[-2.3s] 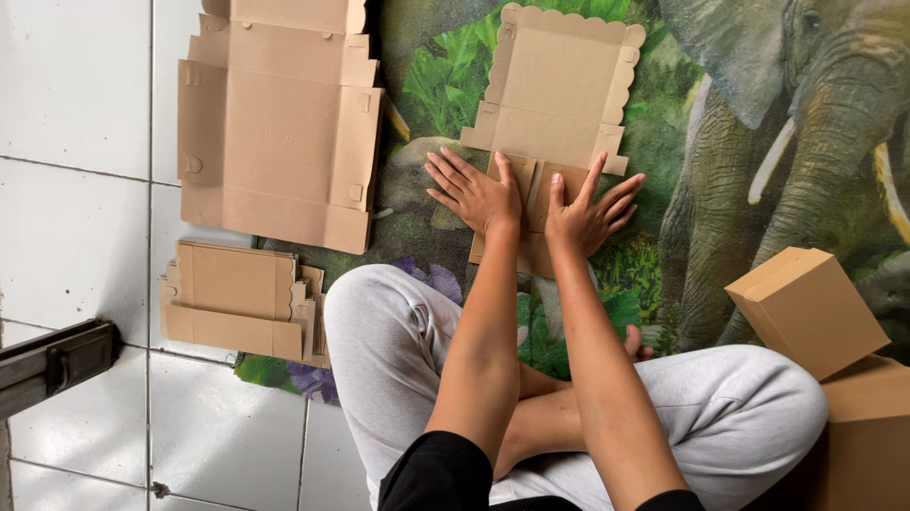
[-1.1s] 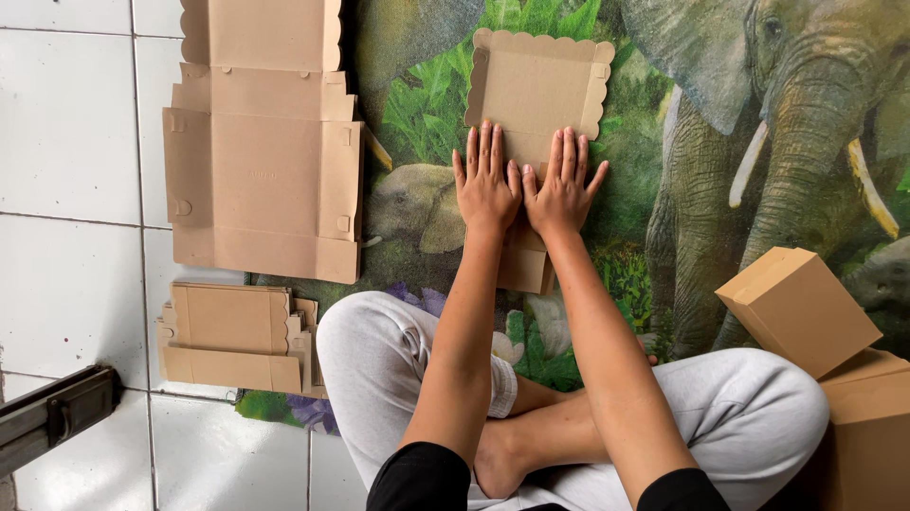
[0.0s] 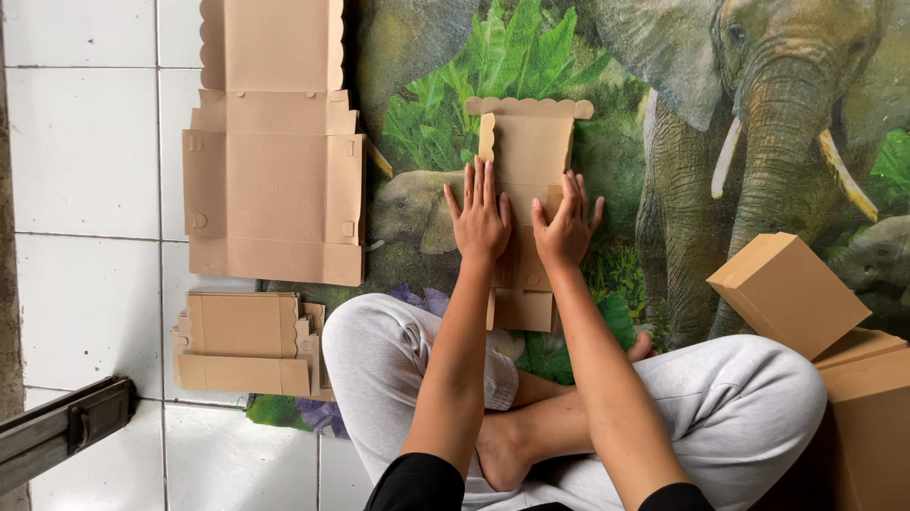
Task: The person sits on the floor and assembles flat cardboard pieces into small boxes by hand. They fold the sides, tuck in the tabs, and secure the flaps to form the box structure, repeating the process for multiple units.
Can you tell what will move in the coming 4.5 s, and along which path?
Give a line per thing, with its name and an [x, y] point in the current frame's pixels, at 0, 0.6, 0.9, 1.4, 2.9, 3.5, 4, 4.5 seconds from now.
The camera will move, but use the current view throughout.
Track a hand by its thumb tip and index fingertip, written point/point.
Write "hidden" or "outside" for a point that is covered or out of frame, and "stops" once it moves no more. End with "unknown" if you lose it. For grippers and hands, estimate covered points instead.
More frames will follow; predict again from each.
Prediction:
small brown cardboard box with scalloped lid: [523, 210] [526, 206] [523, 206] [531, 238] [530, 230] [524, 205] [528, 204] [516, 224]
left hand: [505, 195]/[488, 163] [513, 161]/[490, 126] [523, 181]/[495, 135] [457, 261]/[452, 221] [490, 340]/[498, 272] [496, 276]/[482, 262] [479, 272]/[475, 263] [550, 309]/[542, 280]
right hand: [537, 203]/[565, 174] [532, 160]/[569, 127] [533, 181]/[564, 131] [601, 293]/[618, 232] [581, 324]/[595, 293] [576, 270]/[590, 265] [576, 276]/[577, 288] [550, 289]/[559, 287]

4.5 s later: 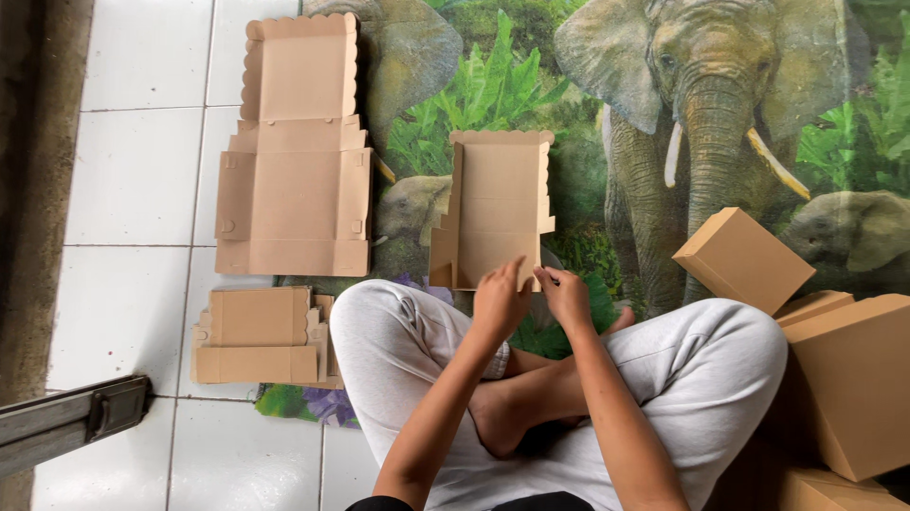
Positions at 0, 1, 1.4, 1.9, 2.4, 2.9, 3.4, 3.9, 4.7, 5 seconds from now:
left hand: [533, 281]/[524, 256] [531, 280]/[525, 287] [533, 280]/[531, 280] [535, 277]/[532, 276] [437, 278]/[426, 282] [465, 274]/[463, 280] [476, 275]/[471, 281] [480, 266]/[479, 275] [474, 276]/[453, 245] [465, 237]/[462, 225]
right hand: [532, 268]/[541, 270] [544, 280]/[543, 284] [543, 278]/[543, 280] [544, 281]/[551, 263] [454, 288]/[463, 287] [472, 275]/[475, 275] [481, 274]/[478, 272] [482, 272]/[480, 271] [544, 257]/[541, 241] [558, 239]/[567, 225]

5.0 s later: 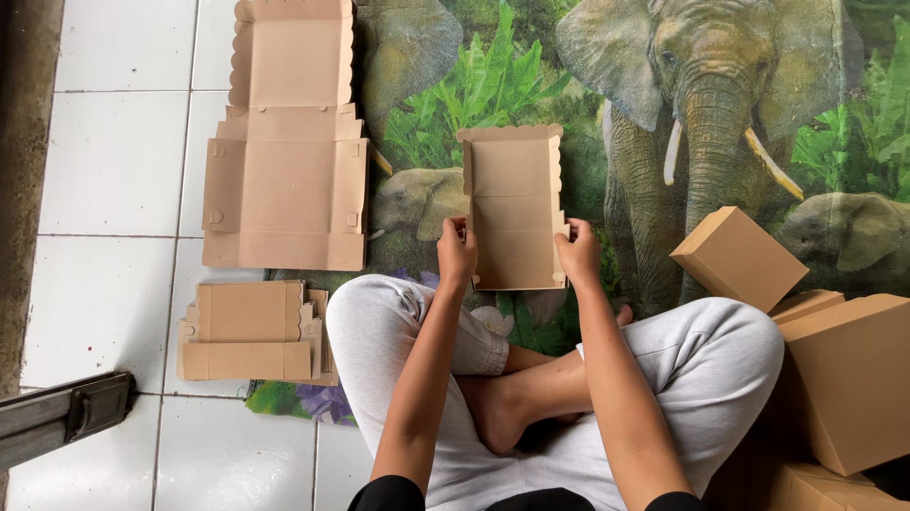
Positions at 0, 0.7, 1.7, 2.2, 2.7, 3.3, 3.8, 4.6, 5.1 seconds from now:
small brown cardboard box with scalloped lid: [513, 209] [512, 222] [499, 230] stops
left hand: [466, 232]/[462, 219] [473, 213]/[472, 228] [533, 244]/[531, 248] [533, 244]/[532, 248] [536, 245]/[531, 248] [536, 248]/[531, 254] [529, 241]/[530, 252] [537, 248]/[533, 258] [446, 261]/[439, 251]
right hand: [558, 235]/[567, 221] [551, 214]/[548, 225] [544, 255]/[547, 258] [545, 248]/[543, 254] [549, 251]/[546, 259] [545, 249]/[543, 254] [540, 251]/[537, 256] [545, 253]/[548, 248] [449, 244]/[465, 246]

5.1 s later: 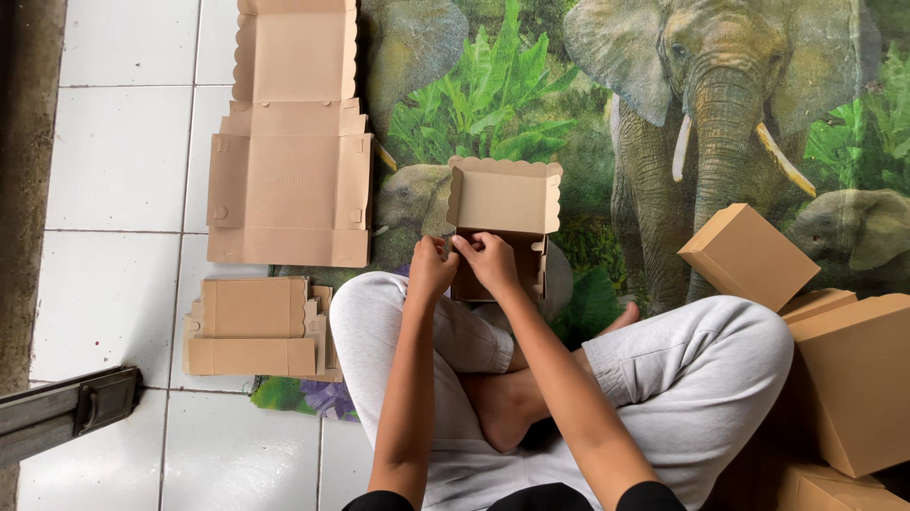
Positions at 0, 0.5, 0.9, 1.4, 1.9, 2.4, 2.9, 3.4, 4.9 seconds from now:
small brown cardboard box with scalloped lid: [503, 231] [535, 236] [543, 235] [543, 236] [538, 239] [536, 234] [532, 240] [529, 245] [521, 250]
left hand: [450, 255]/[442, 246] [480, 245]/[479, 247] [487, 245]/[486, 250] [490, 245]/[487, 249] [491, 248]/[485, 246] [495, 206]/[469, 197] [477, 201]/[484, 176] [593, 178]/[574, 175] [571, 200]/[568, 200]
right hand: [453, 238]/[469, 241] [492, 244]/[494, 243] [497, 246]/[498, 244] [497, 244]/[498, 245] [502, 252]/[508, 251] [595, 206]/[610, 197] [588, 203]/[587, 181] [593, 203]/[587, 183] [585, 204]/[580, 202]

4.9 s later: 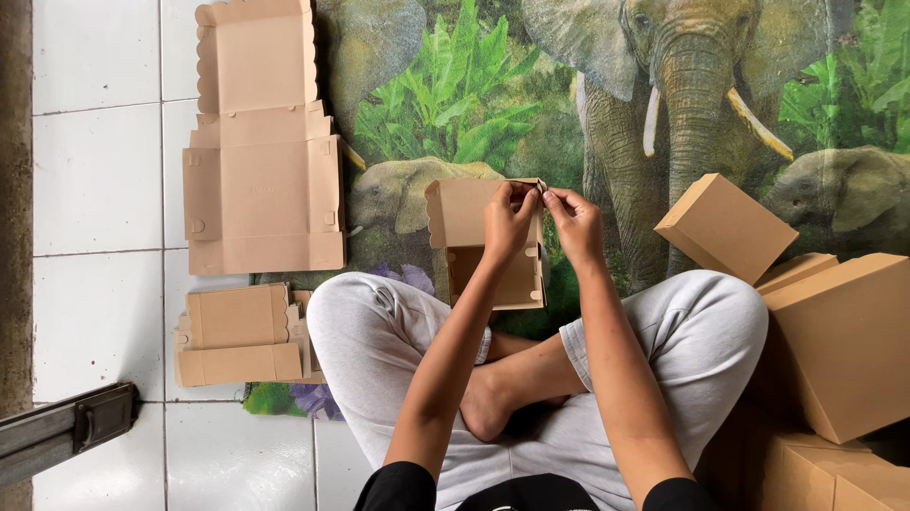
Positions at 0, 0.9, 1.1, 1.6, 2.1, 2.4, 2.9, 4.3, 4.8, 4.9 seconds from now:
left hand: [535, 190]/[532, 191] [437, 208]/[432, 185] [434, 204]/[439, 194] [444, 207]/[444, 206] [444, 205]/[446, 209] [446, 208]/[447, 212] [449, 208]/[448, 213] [452, 212]/[449, 214] [455, 211]/[457, 212] [456, 213]/[456, 215]
right hand: [547, 193]/[544, 191] [553, 188]/[555, 184] [546, 190]/[554, 175] [443, 192]/[457, 194] [455, 210]/[457, 207] [454, 207]/[453, 207] [457, 213]/[459, 214] stops

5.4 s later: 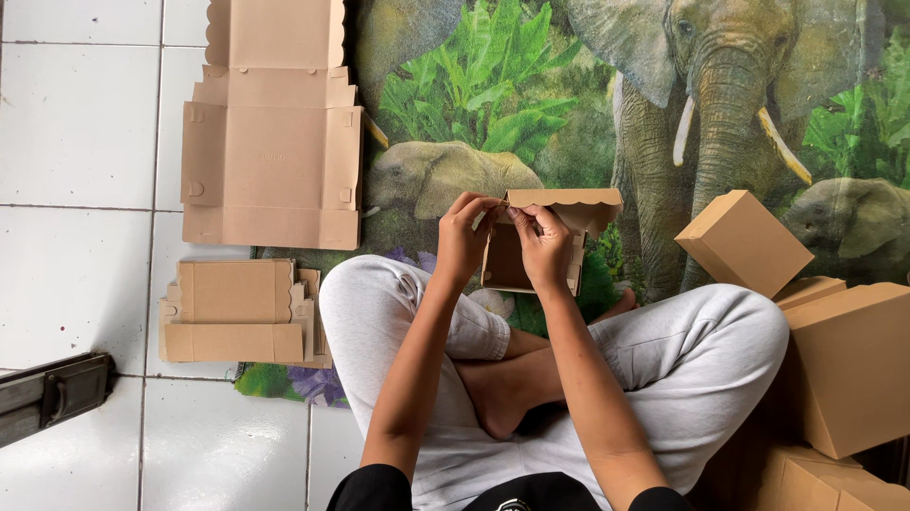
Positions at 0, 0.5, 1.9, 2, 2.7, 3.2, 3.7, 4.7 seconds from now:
small brown cardboard box with scalloped lid: [542, 238] [542, 237] [543, 238] [544, 236] [534, 212] [534, 213] [535, 215] [614, 215]
left hand: [500, 210]/[502, 207] [505, 207]/[505, 208] [488, 207]/[491, 187] [497, 210]/[501, 184] [489, 226]/[471, 220] [491, 223]/[480, 219] [493, 226]/[477, 215] [574, 212]/[572, 194]
right hand: [513, 208]/[514, 213] [510, 208]/[510, 206] [605, 216]/[638, 185] [614, 206]/[611, 187] [580, 233]/[591, 216] [571, 238]/[580, 222] [574, 234]/[589, 217] [644, 256]/[639, 256]

